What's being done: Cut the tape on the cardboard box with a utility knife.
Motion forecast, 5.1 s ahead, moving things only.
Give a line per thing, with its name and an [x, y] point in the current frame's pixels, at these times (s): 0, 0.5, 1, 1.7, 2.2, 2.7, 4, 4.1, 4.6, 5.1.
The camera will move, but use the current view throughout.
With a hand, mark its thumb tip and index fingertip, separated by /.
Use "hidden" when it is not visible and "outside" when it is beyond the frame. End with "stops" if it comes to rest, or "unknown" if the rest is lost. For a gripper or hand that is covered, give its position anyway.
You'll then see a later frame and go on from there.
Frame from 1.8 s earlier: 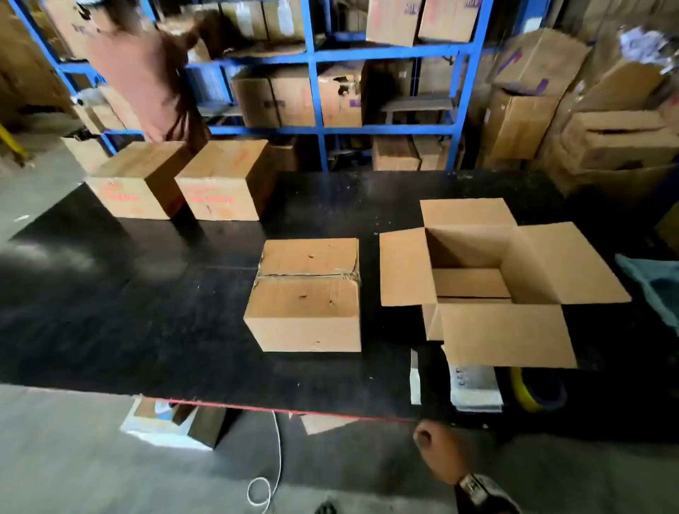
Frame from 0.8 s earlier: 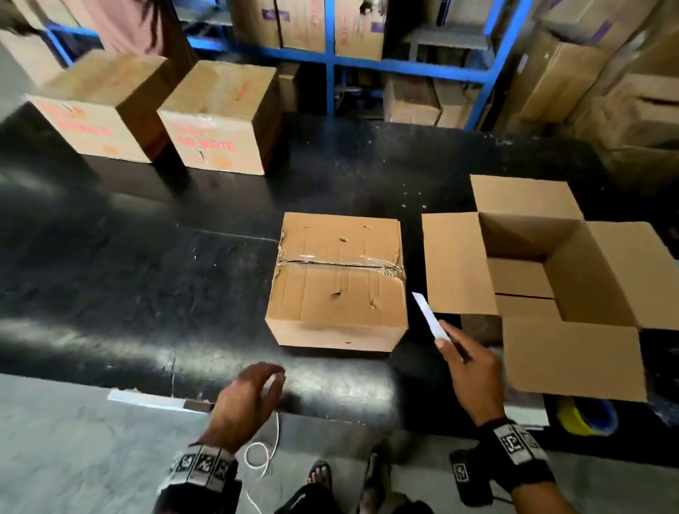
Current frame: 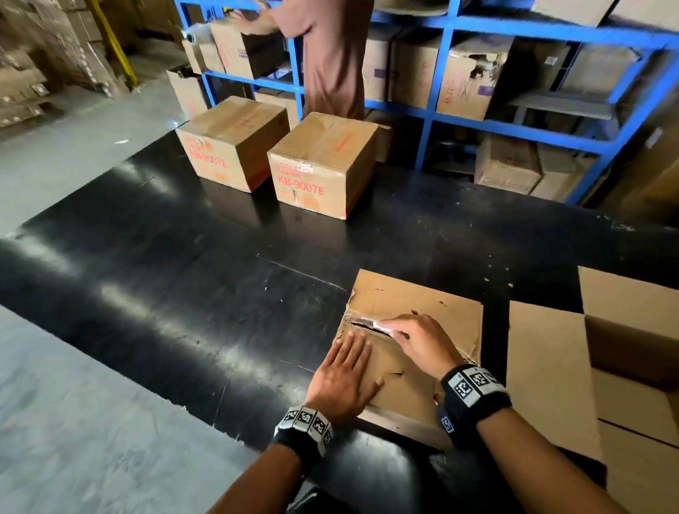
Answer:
white utility knife: [382, 329] [372, 326] [395, 332] [457, 355] [513, 375] [498, 374] [350, 326] [342, 324] [324, 320] [321, 338]
left hand: [380, 378]/[368, 341] [380, 376]/[369, 340] [378, 377]/[366, 345] [381, 377]/[366, 342] [381, 376]/[366, 344] [381, 376]/[366, 341] [340, 342]/[333, 324] [339, 349]/[342, 338] stops
right hand: [394, 332]/[378, 323] [389, 329]/[374, 323] [420, 334]/[395, 327] [506, 368]/[495, 371] [516, 378]/[504, 371] [501, 378]/[491, 378] [366, 328]/[362, 331] [360, 326]/[356, 333] [352, 326]/[344, 334] [353, 340]/[349, 345]

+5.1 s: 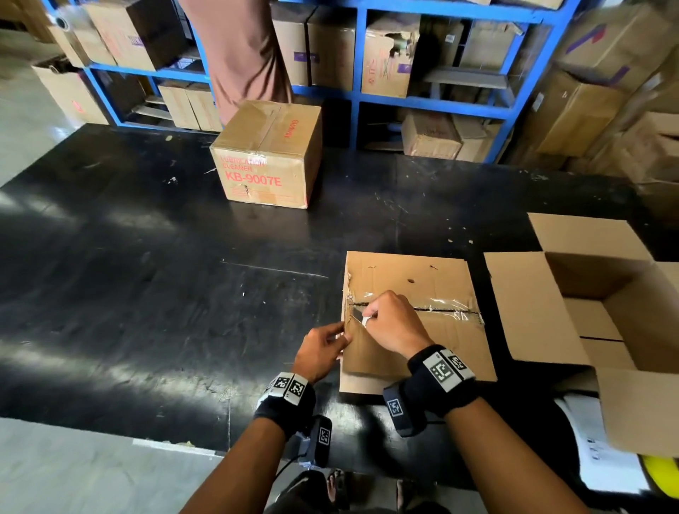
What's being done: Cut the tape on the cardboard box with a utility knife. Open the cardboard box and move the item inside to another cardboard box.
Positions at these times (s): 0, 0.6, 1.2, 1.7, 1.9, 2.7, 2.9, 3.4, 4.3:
white utility knife: [364, 319] [459, 315] [532, 432] [511, 432] stops
worn cardboard box with tape: [414, 321] [414, 321] [414, 321] [414, 321] [414, 321] [419, 330] [425, 334] [424, 356] [416, 347]
left hand: [349, 336]/[353, 324] [392, 351]/[370, 313] [414, 362]/[392, 332] [414, 361]/[392, 331] [418, 362]/[390, 328] [394, 335]/[343, 305] [377, 332]/[354, 316] [376, 412]/[373, 391] [396, 357]/[384, 332]
right hand: [371, 319]/[367, 324] [455, 320]/[447, 310] [511, 434]/[510, 425] [501, 405]/[494, 408] [506, 349]/[501, 350] [491, 330]/[490, 328] [506, 338]/[509, 337] [495, 400]/[491, 402] [449, 338]/[443, 328]

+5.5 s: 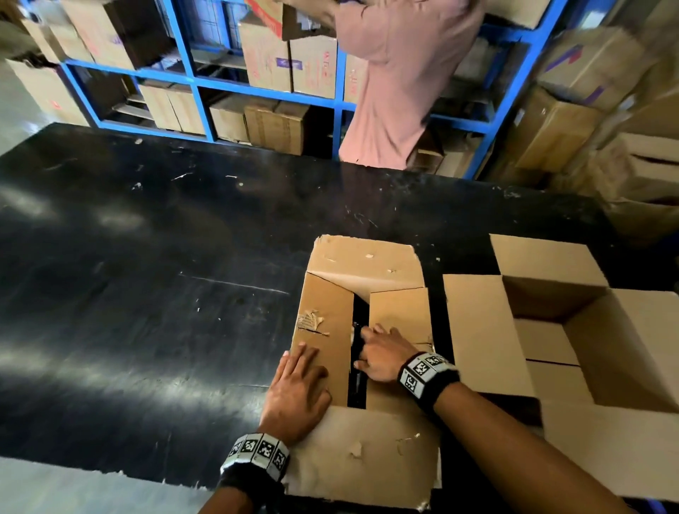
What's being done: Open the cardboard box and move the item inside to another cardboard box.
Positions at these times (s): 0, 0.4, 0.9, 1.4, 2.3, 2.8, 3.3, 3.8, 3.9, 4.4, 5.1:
white and green packet: hidden [346, 357] [346, 357] [346, 357] [346, 357] [346, 357] [341, 355] [335, 348] [335, 344] [344, 321] [535, 316]
white and green packet: hidden [381, 365] [381, 365] [381, 365] [381, 365] [381, 365] [375, 364] [375, 367] [377, 364] [393, 336] [606, 343]
left hand: [329, 391]/[327, 374] [326, 390]/[324, 372] [330, 391]/[327, 375] [377, 392]/[365, 387] [301, 371]/[281, 346] [316, 314]/[305, 304] [353, 330]/[335, 323] [355, 345]/[328, 332] [358, 343]/[328, 326] [360, 313]/[334, 296] [559, 305]/[514, 285]
right hand: [357, 360]/[367, 359] [434, 326]/[427, 318] [434, 366]/[455, 371] [430, 371]/[438, 374] [439, 377]/[433, 368] [417, 344]/[424, 350] [370, 340]/[384, 341] [368, 349]/[386, 328] [368, 344]/[390, 321] [383, 313]/[399, 308] [590, 318]/[602, 313]

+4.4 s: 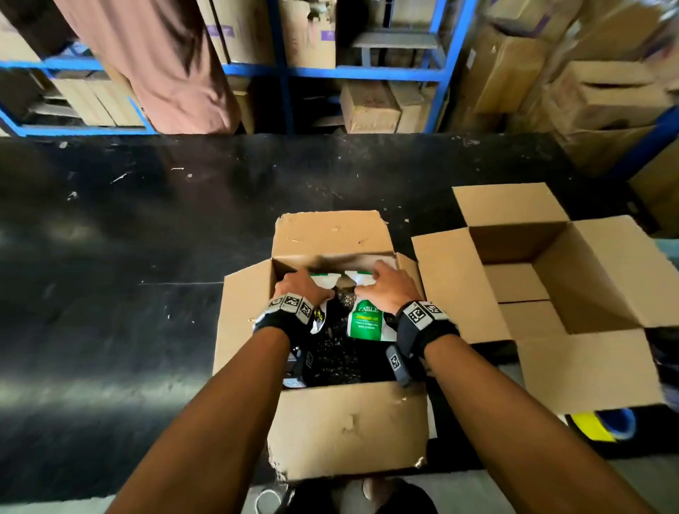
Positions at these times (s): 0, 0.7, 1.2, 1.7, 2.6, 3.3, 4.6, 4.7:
white and green packet: [319, 302] [502, 264] [514, 274] [490, 301] [498, 307] stops
white and green packet: [369, 308] [571, 278] [564, 274] [530, 300] [541, 303] [555, 302] stops
black bubble wrap filler: [673, 340] [673, 340] [673, 340] [673, 340] [673, 340] [673, 340] [648, 325] [654, 325]
left hand: [333, 292]/[305, 279] [523, 249]/[480, 237] [530, 261]/[494, 249] [505, 288]/[472, 276] [509, 281]/[475, 266] outside/[637, 322] [678, 365]/[640, 348] outside/[649, 342]
right hand: [356, 288]/[371, 279] [553, 257]/[564, 250] [552, 257]/[558, 247] [520, 287]/[523, 274] [522, 271]/[531, 273] outside [645, 305]/[625, 298] [649, 303]/[629, 292]

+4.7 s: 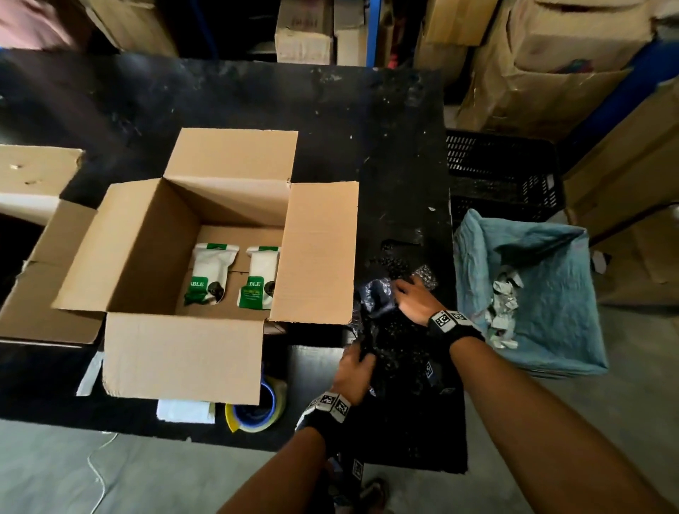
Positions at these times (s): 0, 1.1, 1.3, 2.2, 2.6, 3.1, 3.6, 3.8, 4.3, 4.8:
black bubble wrap filler: [393, 318] [388, 326] [391, 330] [385, 308] [149, 229] [141, 239] [163, 253] [156, 248] [128, 262] [107, 269]
left hand: [377, 352]/[368, 336] [369, 336]/[359, 319] [380, 330]/[374, 320] [371, 256]/[372, 239] [186, 188]/[196, 177] [166, 231]/[169, 218] [213, 275]/[226, 237] [195, 233]/[192, 232] [165, 222]/[164, 222] [201, 262]/[203, 252]
right hand: [397, 292]/[394, 277] [386, 298]/[383, 313] [391, 306]/[386, 308] [400, 193]/[395, 194] [212, 132]/[218, 148] [234, 217]/[238, 211] [236, 228]/[233, 227] [248, 221]/[251, 209] [257, 231]/[259, 225] [228, 276]/[233, 266]

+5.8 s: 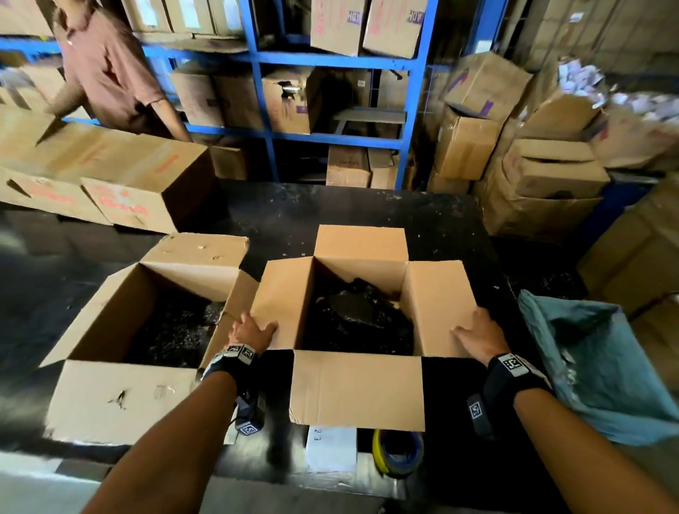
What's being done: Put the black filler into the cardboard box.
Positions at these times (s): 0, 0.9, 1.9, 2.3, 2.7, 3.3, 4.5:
left hand: [275, 323]/[245, 318] [321, 315]/[319, 288] [312, 346]/[305, 316] [326, 333]/[303, 296] [337, 319]/[326, 301] [347, 308]/[336, 287] [340, 309]/[329, 287]
right hand: [454, 329]/[469, 318] [419, 359]/[401, 338] [413, 344]/[417, 333] [410, 341]/[419, 318] [392, 318]/[400, 310] [366, 236]/[372, 225] [367, 305]/[377, 287]

